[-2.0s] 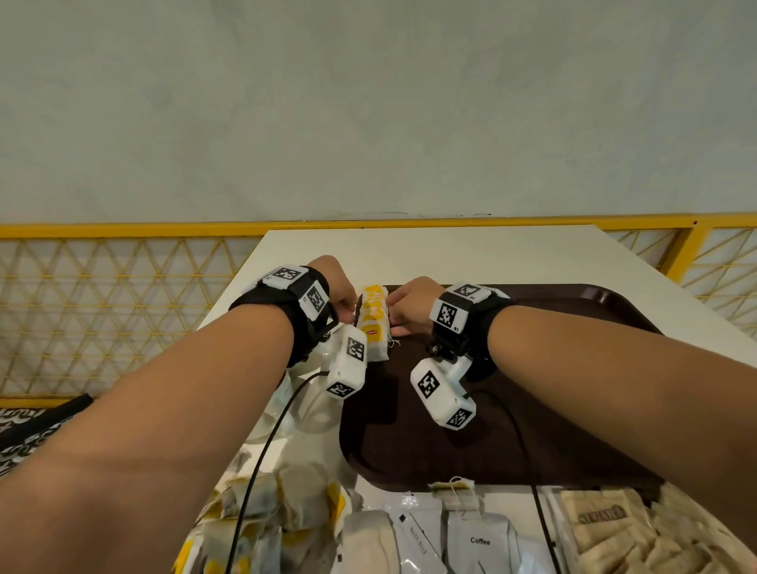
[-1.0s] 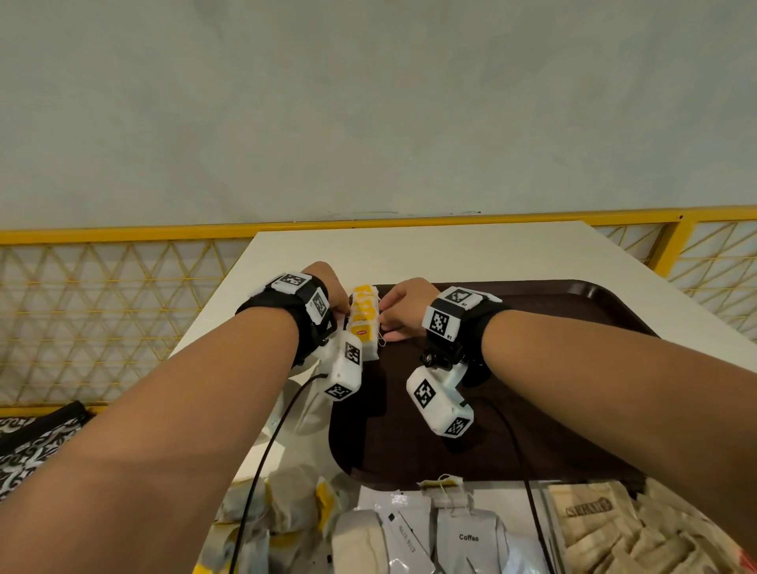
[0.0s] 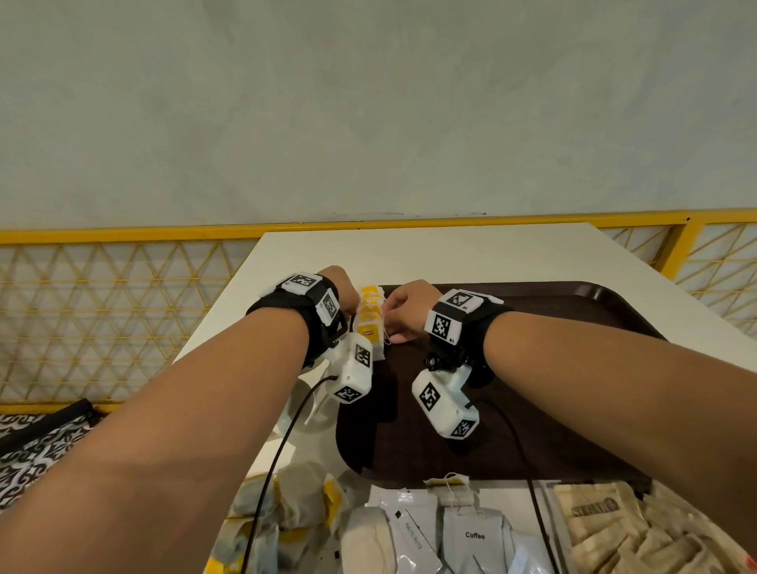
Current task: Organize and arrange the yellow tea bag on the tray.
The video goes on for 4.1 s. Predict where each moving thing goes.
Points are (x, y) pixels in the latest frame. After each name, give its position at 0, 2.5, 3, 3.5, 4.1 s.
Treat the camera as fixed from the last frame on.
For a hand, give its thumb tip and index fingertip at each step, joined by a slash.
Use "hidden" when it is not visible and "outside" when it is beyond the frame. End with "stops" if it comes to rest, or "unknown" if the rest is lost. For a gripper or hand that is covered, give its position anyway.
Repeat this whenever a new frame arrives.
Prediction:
left hand: (351, 307)/(348, 308) (355, 323)/(340, 315) (366, 321)/(354, 313) (359, 312)/(348, 308) (358, 324)/(350, 321)
right hand: (385, 324)/(382, 318) (377, 327)/(387, 329) (371, 334)/(385, 327) (378, 336)/(385, 321) (388, 351)/(382, 347)

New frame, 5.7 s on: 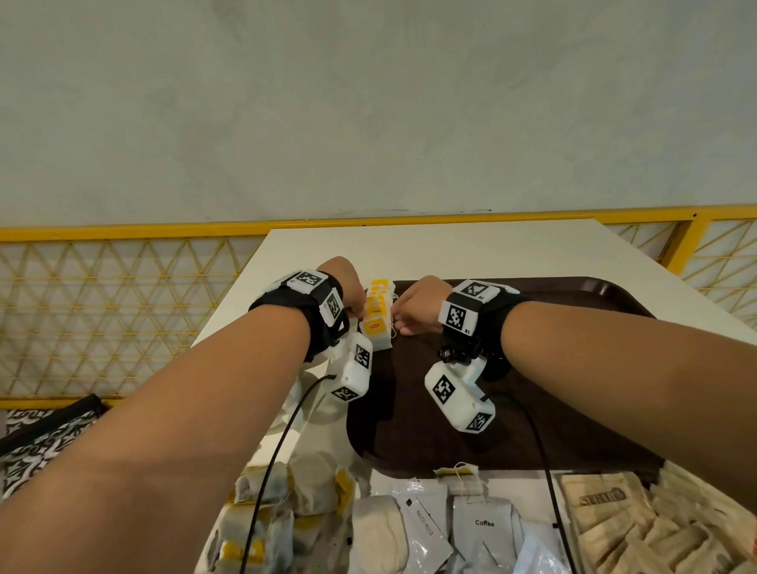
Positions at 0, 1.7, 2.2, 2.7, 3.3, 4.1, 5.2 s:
tea bag with yellow tag: (377, 333) (380, 334) (379, 329) (378, 331) (376, 351) (376, 351) hidden
tea bag with yellow tag: (461, 479) (461, 479) (461, 479) (461, 479) (458, 469) (454, 455) (419, 348)
tea bag with yellow tag: hidden hidden hidden hidden hidden outside (387, 349)
left hand: (362, 311)/(359, 307) (374, 338)/(360, 319) (374, 319)/(362, 311) (364, 317)/(353, 309) (345, 293)/(360, 283) outside (386, 342)/(394, 335)
right hand: (396, 313)/(394, 310) (390, 320)/(384, 315) (388, 324)/(381, 311) (393, 337)/(390, 337) (382, 523)/(363, 503) (461, 489)/(462, 476) (426, 359)/(419, 345)

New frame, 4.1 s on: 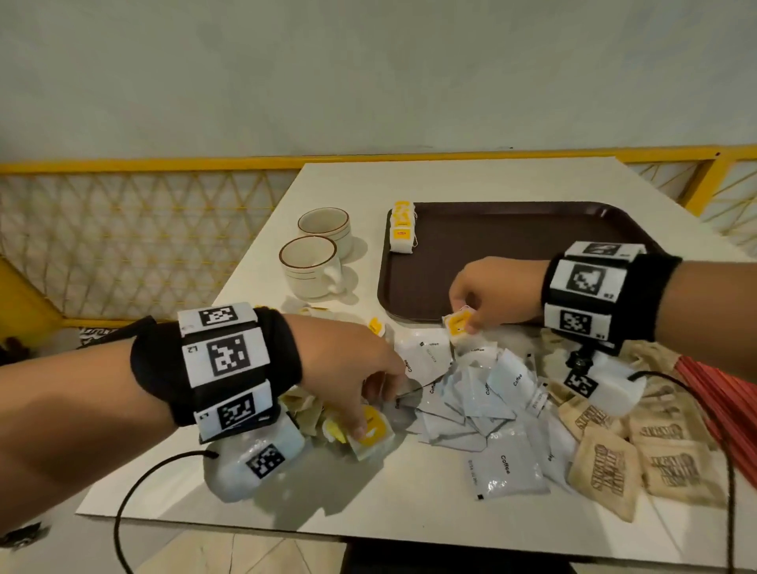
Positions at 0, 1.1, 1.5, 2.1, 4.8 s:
tea bag with yellow tag: (459, 323) (435, 247) (405, 261) (410, 252) (401, 267)
tea bag with yellow tag: (371, 431) (410, 244) (404, 226) (406, 236) (400, 245)
left hand: (372, 434)/(390, 405) (410, 237)/(416, 233) (395, 228)/(401, 223) (398, 250)/(398, 248) (391, 233)/(385, 238)
right hand: (461, 329)/(463, 320) (441, 245)/(436, 232) (411, 255)/(404, 243) (418, 234)/(418, 231) (415, 253)/(411, 249)

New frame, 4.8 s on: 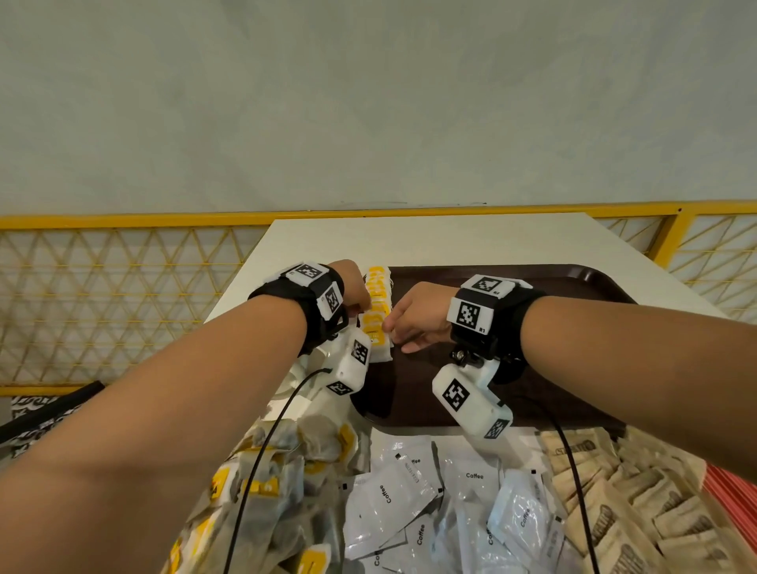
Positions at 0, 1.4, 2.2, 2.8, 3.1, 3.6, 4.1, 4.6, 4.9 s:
left hand: (364, 308)/(358, 314) (354, 300)/(350, 300) (368, 324)/(367, 320) (366, 326)/(363, 320) (363, 326)/(359, 322) (372, 328)/(377, 316) (369, 322)/(367, 316) (366, 321)/(361, 316) (360, 314)/(356, 312)
right hand: (393, 333)/(388, 328) (392, 356)/(373, 349) (403, 353)/(392, 356) (391, 325)/(391, 325) (394, 320)/(392, 317) (401, 345)/(391, 331) (404, 359)/(396, 353) (389, 357)/(375, 360) (397, 324)/(396, 327)

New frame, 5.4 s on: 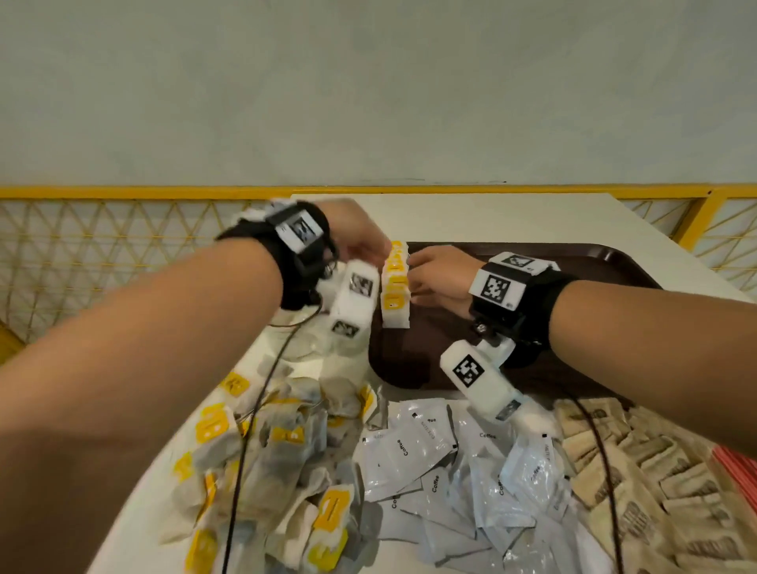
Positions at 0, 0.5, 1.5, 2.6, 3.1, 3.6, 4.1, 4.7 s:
bunch of tea bags: hidden (292, 424) (448, 299) (604, 203) (597, 220) (673, 197) (618, 210) (602, 241)
tea bag with yellow tag: hidden (231, 410) (258, 334) (557, 205) (562, 214) (557, 219) (557, 242) (554, 245)
tea bag with yellow tag: hidden hidden hidden hidden (562, 367) (575, 418) stops
left hand: (386, 255)/(388, 257) (231, 446)/(255, 398) (277, 362)/(287, 337) (590, 210)/(597, 201) (540, 207)/(544, 209) (544, 215)/(548, 222) (533, 225)/(566, 226) (557, 218)/(573, 239)
right hand: (406, 285)/(399, 276) (296, 457)/(266, 391) (448, 300)/(420, 279) (598, 182)/(577, 177) (588, 194)/(570, 196) (652, 179)/(650, 173) (604, 184)/(610, 186) (557, 261)/(578, 217)

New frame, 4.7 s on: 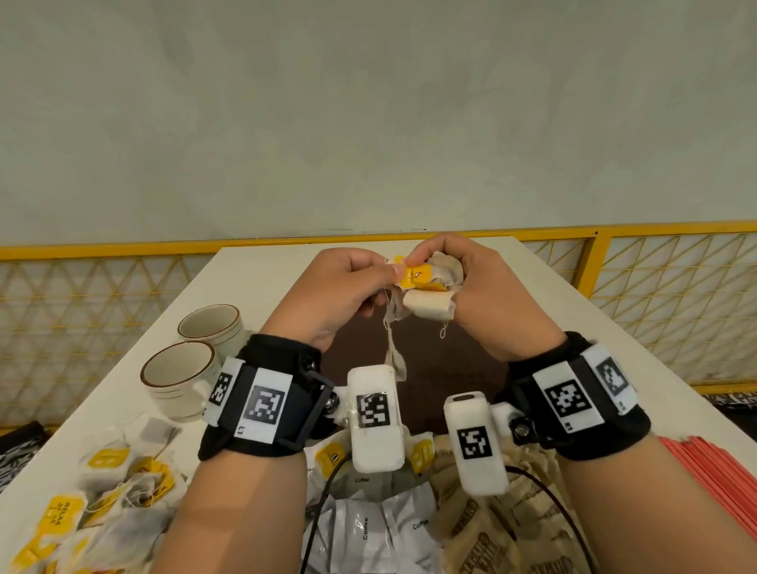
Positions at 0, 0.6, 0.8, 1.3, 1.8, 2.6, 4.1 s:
bunch of tea bags: (431, 286) (437, 290) (449, 289) (435, 295) (440, 293) (457, 282) (474, 271)
tea bag with yellow tag: (396, 291) (402, 282) (399, 284) (394, 303) (384, 285) hidden (429, 329)
tea bag with yellow tag: (395, 359) (394, 351) (386, 344) (407, 363) (401, 365) (404, 414) hidden
left hand: (401, 268)/(406, 286) (408, 273)/(410, 287) (396, 270)/(400, 282) (410, 287)/(419, 288) (412, 300)/(415, 256) (369, 284)/(393, 267) (421, 305)/(432, 310)
right hand: (397, 306)/(409, 267) (416, 287)/(417, 269) (436, 275)/(442, 280) (427, 284)/(422, 281) (428, 278)/(431, 278) (449, 265)/(454, 262) (470, 252)/(476, 254)

